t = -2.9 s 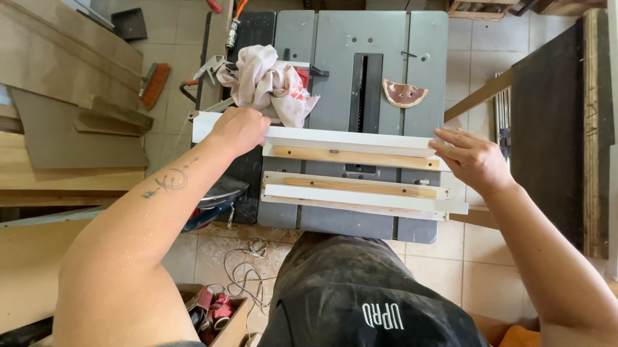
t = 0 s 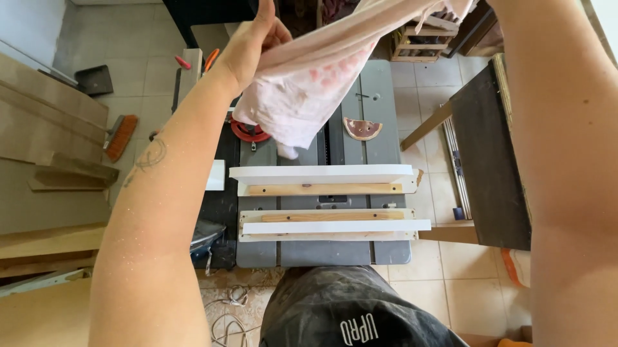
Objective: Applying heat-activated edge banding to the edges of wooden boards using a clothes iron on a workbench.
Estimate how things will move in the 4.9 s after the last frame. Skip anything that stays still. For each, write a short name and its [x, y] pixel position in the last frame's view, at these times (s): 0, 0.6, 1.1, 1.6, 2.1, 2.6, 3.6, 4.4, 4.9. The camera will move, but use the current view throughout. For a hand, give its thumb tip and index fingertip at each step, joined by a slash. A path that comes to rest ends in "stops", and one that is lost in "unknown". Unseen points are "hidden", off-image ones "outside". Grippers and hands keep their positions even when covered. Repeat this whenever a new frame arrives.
pale pink cloth: [323, 63] [336, 51] [319, 96] [334, 116] [319, 176] [320, 177] [318, 175] [338, 183] [320, 180]
left hand: [266, 4]/[287, 53] [247, 3]/[242, 28] [192, 79]/[207, 73] [227, 90]/[222, 111] [253, 185]/[251, 175] [239, 180]/[240, 174] [235, 174]/[238, 171] [265, 183]/[270, 183] [280, 191]/[274, 180]

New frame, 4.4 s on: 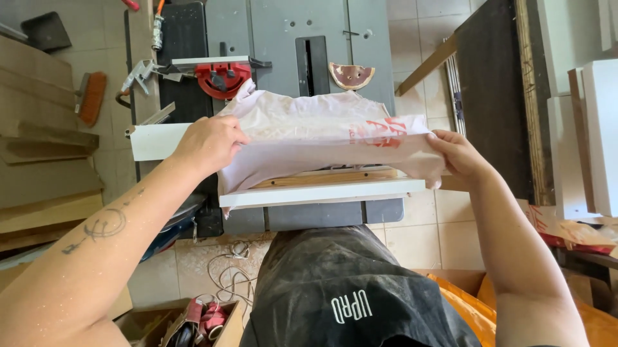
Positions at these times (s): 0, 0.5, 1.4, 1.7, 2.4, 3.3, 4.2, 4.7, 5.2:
pale pink cloth: [323, 140] [304, 141] [263, 133] [318, 129] [302, 131] [293, 137] [288, 137] [283, 142] [255, 146]
blue clothes iron: [183, 222] [183, 222] [183, 222] [183, 222] [183, 222] [183, 222] [183, 222] [183, 222] [155, 228]
left hand: [238, 147]/[245, 146] [255, 156]/[248, 144] [370, 141]/[358, 117] [306, 122]/[298, 126] [261, 109]/[259, 109] [241, 134]/[238, 135] [215, 148]/[210, 137] [95, 188]/[92, 173] [186, 239]/[165, 233]
right hand: [427, 137]/[422, 144] [377, 115]/[358, 100] [341, 141]/[341, 126] [363, 119]/[357, 111] [384, 109]/[379, 93] [387, 134]/[383, 128] [398, 133]/[401, 130] [325, 142]/[325, 132] [265, 138]/[261, 138]

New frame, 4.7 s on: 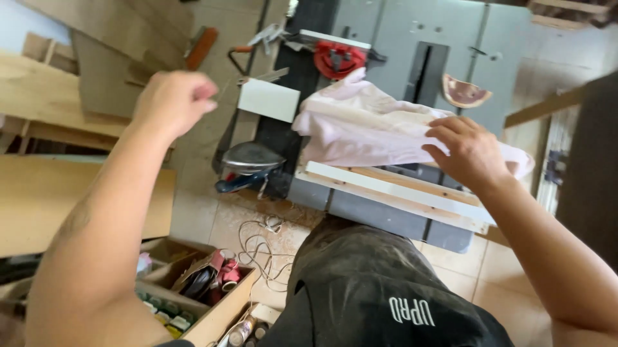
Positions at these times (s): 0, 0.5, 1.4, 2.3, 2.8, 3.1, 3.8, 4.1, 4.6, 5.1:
pale pink cloth: [381, 130] [335, 127] [346, 133] [376, 133] [386, 128] [381, 126] [416, 117] [448, 122] [415, 106] [424, 106]
blue clothes iron: [249, 166] [253, 168] [245, 162] [295, 113] [321, 113] [276, 101] [352, 111] [388, 119] [463, 133] [496, 140]
left hand: [216, 113]/[217, 101] [253, 189]/[238, 177] [231, 161]/[226, 171] [309, 114]/[292, 103] [336, 104]/[318, 97] [297, 88]/[278, 83] [365, 117]/[347, 101] [401, 131]/[384, 108] [486, 149]/[468, 125] [523, 156]/[498, 130]
right hand: [424, 144]/[428, 134] [363, 122]/[361, 120] [361, 123]/[361, 124] [391, 130]/[391, 130] [391, 130]/[393, 130] [395, 130]/[394, 131] [469, 148]/[470, 150] [498, 157]/[500, 158] [528, 166]/[531, 169] [551, 165]/[558, 161]

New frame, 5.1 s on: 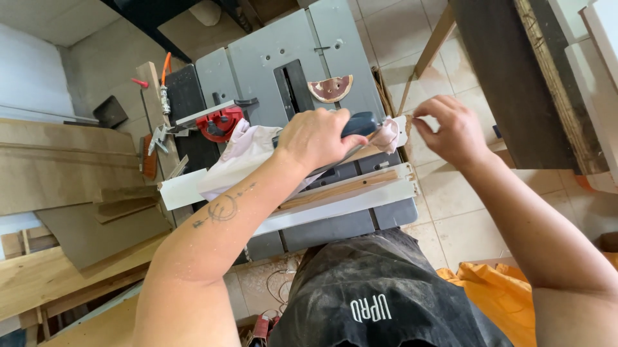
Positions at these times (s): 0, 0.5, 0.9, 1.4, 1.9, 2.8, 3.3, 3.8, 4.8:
pale pink cloth: [259, 154] [300, 151] [268, 164] [262, 171] [264, 171] [253, 157] [259, 151] [259, 151] [346, 142]
blue clothes iron: [346, 135] [262, 167] [220, 180] [189, 195] [203, 186] [324, 145] [358, 134] [349, 134] [311, 152]
left hand: [363, 142]/[336, 131] [276, 164]/[250, 159] [231, 174]/[213, 148] [197, 183]/[173, 187] [214, 189]/[194, 180] [341, 152]/[317, 138] [373, 145]/[348, 132] [370, 138]/[340, 126] [324, 145]/[297, 142]
right hand: [414, 121]/[413, 117] [373, 140]/[366, 126] [379, 139]/[380, 121] [384, 138]/[385, 125] [382, 137]/[383, 123] [380, 142]/[377, 129] [407, 146]/[407, 128] [430, 151]/[431, 137] [373, 142]/[370, 133]

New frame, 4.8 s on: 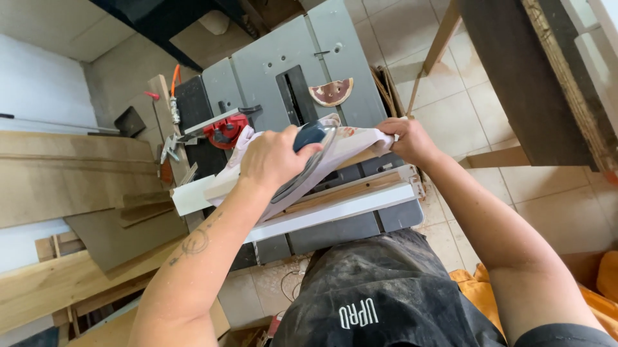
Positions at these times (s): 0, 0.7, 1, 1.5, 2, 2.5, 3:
pale pink cloth: [343, 145] [269, 159] [340, 149] [276, 167] [260, 174] [261, 175] [271, 165]
blue clothes iron: [309, 156] [358, 130] [308, 154] [232, 180] [188, 200] [188, 195] [211, 183]
left hand: [322, 148]/[295, 146] [373, 136]/[346, 131] [321, 152]/[297, 144] [242, 173]/[220, 173] [192, 187]/[173, 187] [191, 182]/[178, 185] [222, 179]/[196, 183]
right hand: [374, 143]/[371, 134] [375, 145]/[374, 134] [373, 145]/[370, 135] [385, 140]/[380, 132] [398, 136]/[388, 130] stops

